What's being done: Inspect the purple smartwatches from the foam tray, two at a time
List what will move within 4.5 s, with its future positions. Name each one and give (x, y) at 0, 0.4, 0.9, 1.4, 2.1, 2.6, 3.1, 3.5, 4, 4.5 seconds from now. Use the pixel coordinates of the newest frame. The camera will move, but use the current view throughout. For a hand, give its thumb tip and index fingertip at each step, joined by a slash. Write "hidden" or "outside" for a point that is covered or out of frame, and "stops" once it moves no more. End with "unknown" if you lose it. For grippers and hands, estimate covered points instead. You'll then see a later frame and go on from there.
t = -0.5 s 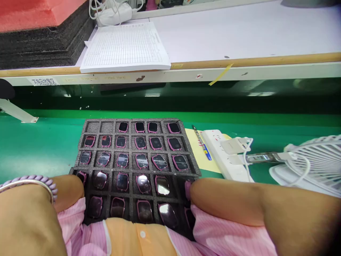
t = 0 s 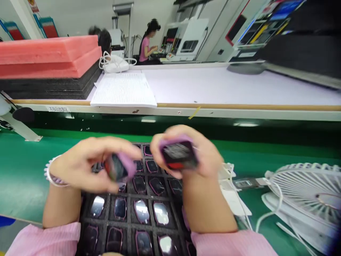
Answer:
purple smartwatch: (119, 167) (124, 124) (131, 124) (130, 125) (129, 125) (129, 124) (123, 103) (118, 80) (119, 146) (118, 162)
purple smartwatch: (178, 154) (146, 124) (149, 124) (147, 124) (146, 125) (145, 123) (143, 102) (143, 79) (138, 145) (134, 164)
left hand: (126, 193)/(136, 157) (132, 133)/(128, 112) (131, 130)/(131, 108) (132, 129)/(131, 110) (130, 127)/(130, 113) (126, 130)/(129, 112) (120, 110)/(124, 88) (128, 96)/(119, 57) (127, 159)/(122, 131) (125, 167)/(121, 151)
right hand: (201, 171)/(152, 135) (144, 133)/(142, 115) (145, 130)/(146, 113) (141, 131)/(144, 115) (141, 133)/(141, 115) (140, 131)/(141, 114) (149, 89)/(140, 89) (141, 82)/(140, 62) (139, 161)/(133, 134) (131, 170)/(129, 153)

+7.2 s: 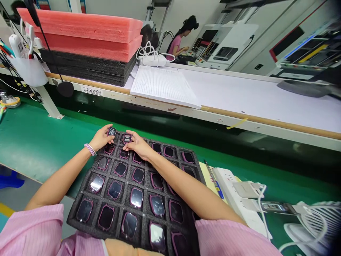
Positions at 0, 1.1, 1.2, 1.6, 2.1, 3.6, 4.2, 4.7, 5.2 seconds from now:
purple smartwatch: (146, 144) (146, 144) (147, 142) (148, 144) (143, 149) (146, 150) stops
purple smartwatch: (156, 148) (156, 148) (155, 146) (155, 148) (155, 154) (159, 156) stops
left hand: (114, 137)/(113, 125) (143, 146)/(141, 142) (145, 144)/(144, 140) (148, 148)/(147, 143) (143, 155)/(143, 147) stops
right hand: (125, 144)/(124, 132) (151, 148)/(154, 144) (150, 149)/(152, 142) (153, 146)/(148, 143) (157, 158)/(150, 149) (163, 161)/(150, 149) (165, 162)/(152, 150) stops

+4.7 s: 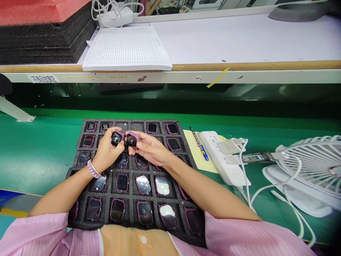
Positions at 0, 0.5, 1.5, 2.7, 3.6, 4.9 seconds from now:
purple smartwatch: (117, 139) (117, 139) (120, 137) (122, 138) (125, 139) (125, 140)
left hand: (122, 142)/(121, 131) (121, 141)/(121, 130) (123, 135)/(121, 127) (127, 142)/(123, 132) (125, 137)/(125, 133) (126, 143)/(126, 133)
right hand: (137, 145)/(127, 134) (136, 145)/(126, 134) (135, 136)/(131, 127) (133, 142)/(131, 131) (137, 133)/(133, 131) (134, 142)/(133, 132)

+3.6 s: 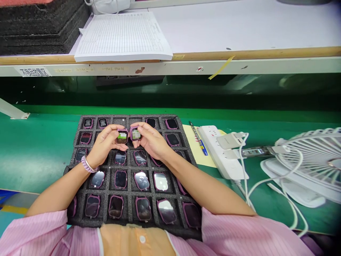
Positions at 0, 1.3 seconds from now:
right hand: (134, 129)/(131, 127) (131, 139)/(131, 128)

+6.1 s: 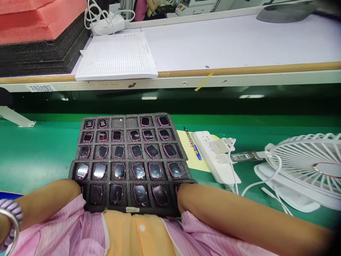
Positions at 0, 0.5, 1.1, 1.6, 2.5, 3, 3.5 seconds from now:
purple smartwatch: hidden (76, 88) (107, 88) (110, 92) (103, 85) (100, 33) outside
purple smartwatch: hidden hidden (132, 84) (131, 88) (132, 83) (141, 29) hidden

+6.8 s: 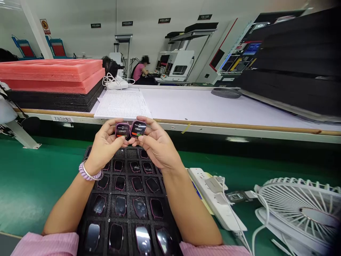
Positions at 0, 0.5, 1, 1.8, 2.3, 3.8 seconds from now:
left hand: (128, 137)/(123, 120) (126, 136)/(124, 122) (128, 135)/(124, 123) (129, 138)/(125, 124) (132, 139)/(128, 125) (135, 143)/(130, 124)

